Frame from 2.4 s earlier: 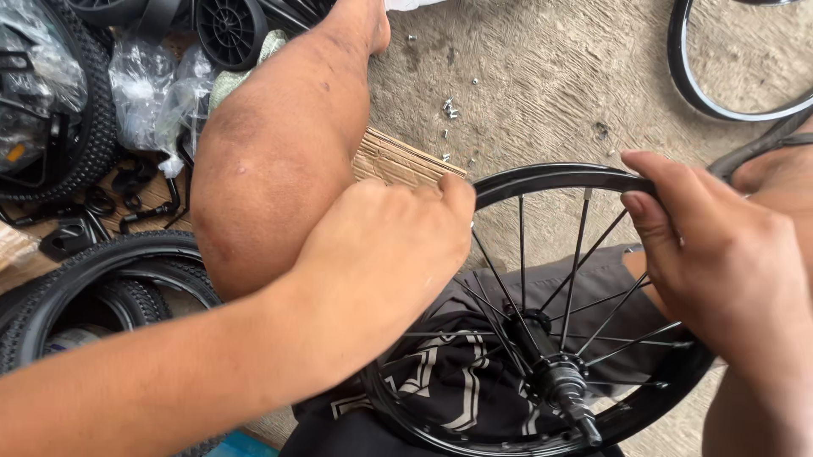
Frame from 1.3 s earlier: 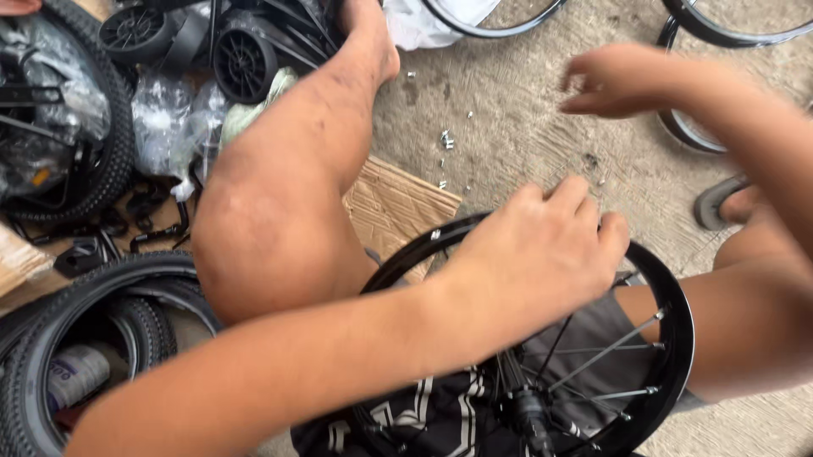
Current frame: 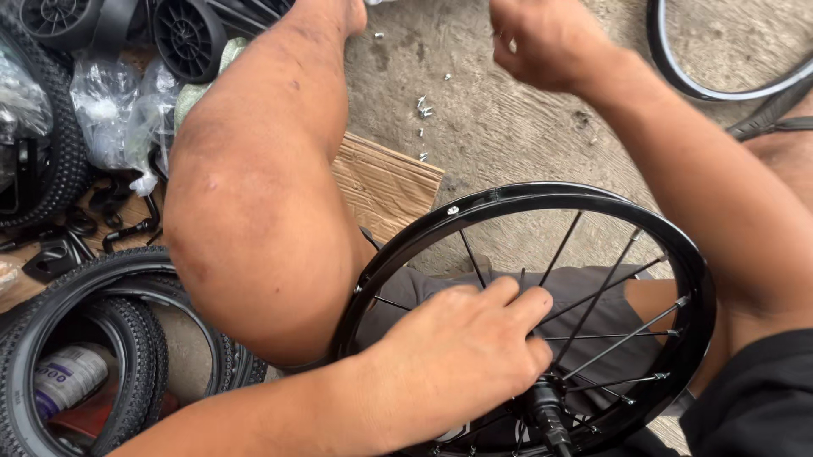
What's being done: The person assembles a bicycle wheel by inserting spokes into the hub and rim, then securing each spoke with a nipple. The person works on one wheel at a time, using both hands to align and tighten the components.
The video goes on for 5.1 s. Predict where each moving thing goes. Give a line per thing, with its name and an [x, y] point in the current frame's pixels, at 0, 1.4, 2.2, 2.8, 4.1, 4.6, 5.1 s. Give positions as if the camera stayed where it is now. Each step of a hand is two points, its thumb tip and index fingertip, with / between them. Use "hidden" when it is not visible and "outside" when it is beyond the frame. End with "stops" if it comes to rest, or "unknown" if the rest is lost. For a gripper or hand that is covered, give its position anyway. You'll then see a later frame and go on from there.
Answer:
black spoked bicycle wheel: [523, 333] [550, 351] [547, 345] [548, 348] [546, 350] [547, 344] [545, 334]
small silver spoke nipple: [512, 46] [464, 30] [552, 191] hidden hidden hidden [535, 194]
left hand: [502, 369]/[502, 359] [543, 352]/[565, 329] [550, 306]/[548, 268] [555, 309]/[556, 271] [557, 306]/[560, 266] [562, 278]/[553, 237] [529, 210]/[547, 198]
right hand: [492, 33]/[499, 30] [473, 37]/[481, 19] [578, 195]/[546, 185] [579, 207]/[550, 197] [575, 202]/[553, 199] [572, 202]/[553, 199] [549, 181]/[529, 184]

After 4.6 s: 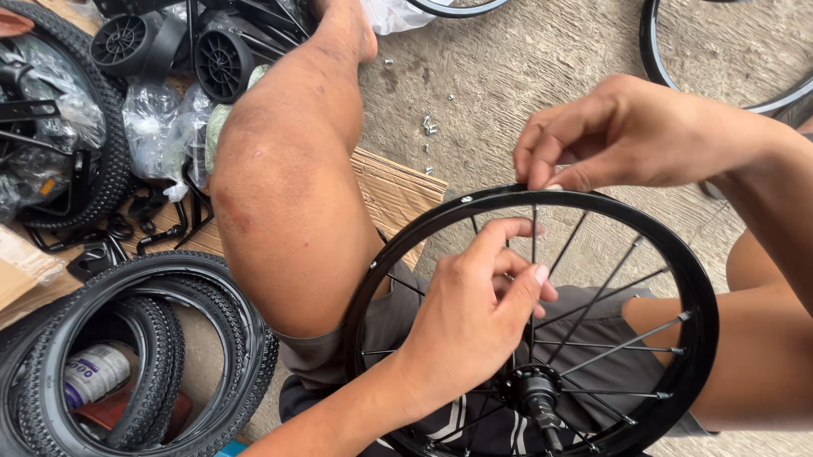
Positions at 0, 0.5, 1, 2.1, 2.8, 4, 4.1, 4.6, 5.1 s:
left hand: [541, 271]/[536, 235] [512, 209]/[532, 199] [514, 204]/[538, 210] [512, 202]/[534, 215] [505, 203]/[533, 209] [513, 202]/[542, 216] stops
right hand: [554, 202]/[537, 200] [529, 180]/[512, 185] [530, 185]/[515, 192] [524, 188]/[497, 187] [528, 188]/[510, 200] [529, 187]/[496, 188] [537, 187]/[507, 192] [532, 188]/[507, 191] [541, 190]/[514, 194]

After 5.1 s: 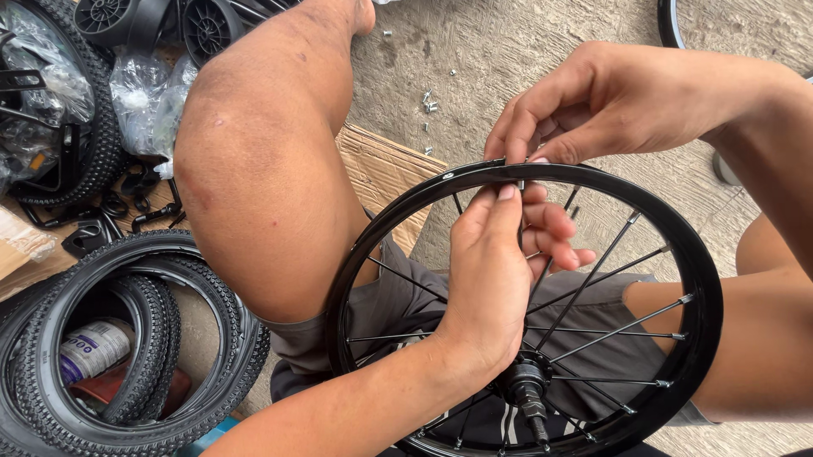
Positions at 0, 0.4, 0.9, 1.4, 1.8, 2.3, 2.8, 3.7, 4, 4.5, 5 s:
left hand: [508, 183]/[545, 198] [510, 185]/[544, 193] [510, 181]/[548, 196] [514, 187]/[548, 195] [511, 183]/[549, 198] [515, 187]/[548, 194] [513, 184]/[551, 193] [511, 194]/[552, 196] [502, 245]/[538, 217] [499, 336]/[528, 314] [492, 354]/[541, 336]
right hand: [541, 168]/[513, 172] [533, 171]/[505, 176] [544, 164]/[502, 166] [543, 164]/[518, 173] [530, 159]/[500, 167] [532, 160]/[501, 164] [536, 160]/[505, 165] [520, 160]/[489, 166] [517, 163]/[484, 167] [524, 162]/[493, 165] [520, 165]/[496, 173]

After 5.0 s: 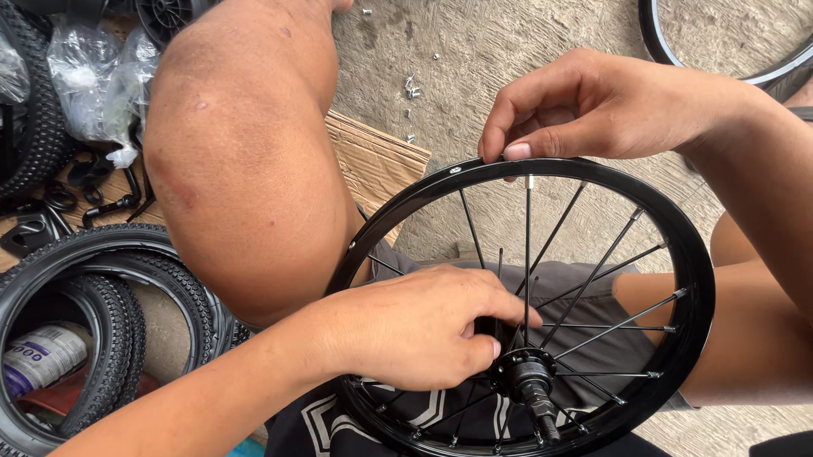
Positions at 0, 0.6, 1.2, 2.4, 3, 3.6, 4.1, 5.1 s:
black spoked bicycle wheel: [518, 312] [514, 313] [515, 313] [512, 322] [525, 323] [468, 287] [476, 291] [528, 309]
small silver spoke nipple: hidden hidden hidden hidden hidden hidden [422, 96] [526, 154]
left hand: [487, 348]/[534, 328] [493, 338]/[498, 334] [508, 334]/[525, 311] [495, 298]/[505, 309] [531, 282]/[532, 302] [462, 257]/[474, 261] [476, 238]/[489, 233] [520, 252]/[529, 244]
right hand: [514, 155]/[489, 162] [507, 158]/[484, 166] [500, 162]/[481, 168] [527, 183]/[489, 166] [546, 109]/[519, 132] [415, 114]/[400, 103] [409, 112]/[416, 93] [553, 153]/[525, 153]

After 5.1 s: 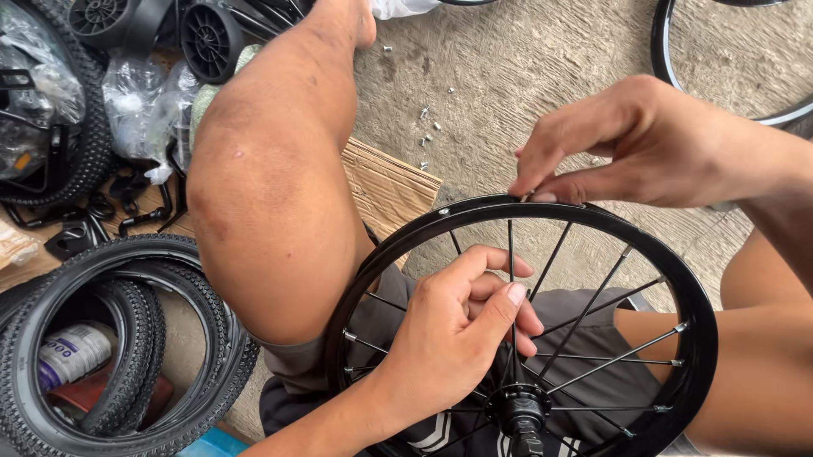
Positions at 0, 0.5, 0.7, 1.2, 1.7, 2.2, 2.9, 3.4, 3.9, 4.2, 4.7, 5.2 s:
small silver spoke nipple: [525, 198] hidden hidden hidden hidden [509, 216] [500, 212] stops
left hand: [518, 289]/[528, 281] [523, 291]/[534, 280] [524, 287]/[536, 277] [521, 285]/[531, 280] [523, 284]/[533, 279] [506, 235]/[528, 214] [493, 215]/[526, 212] [492, 220]/[528, 226] [493, 229]/[522, 236] [494, 227]/[524, 235] [492, 227]/[527, 227] [492, 226]/[528, 222]
right hand: [550, 199]/[524, 198] [541, 212]/[507, 206] [548, 211]/[511, 209] [532, 209]/[496, 204] [532, 208]/[501, 205] [541, 207]/[501, 203] [512, 199]/[484, 203] [514, 202]/[487, 206] [513, 205]/[484, 209] [513, 205]/[487, 213] [516, 201]/[493, 206] [516, 198]/[491, 203]

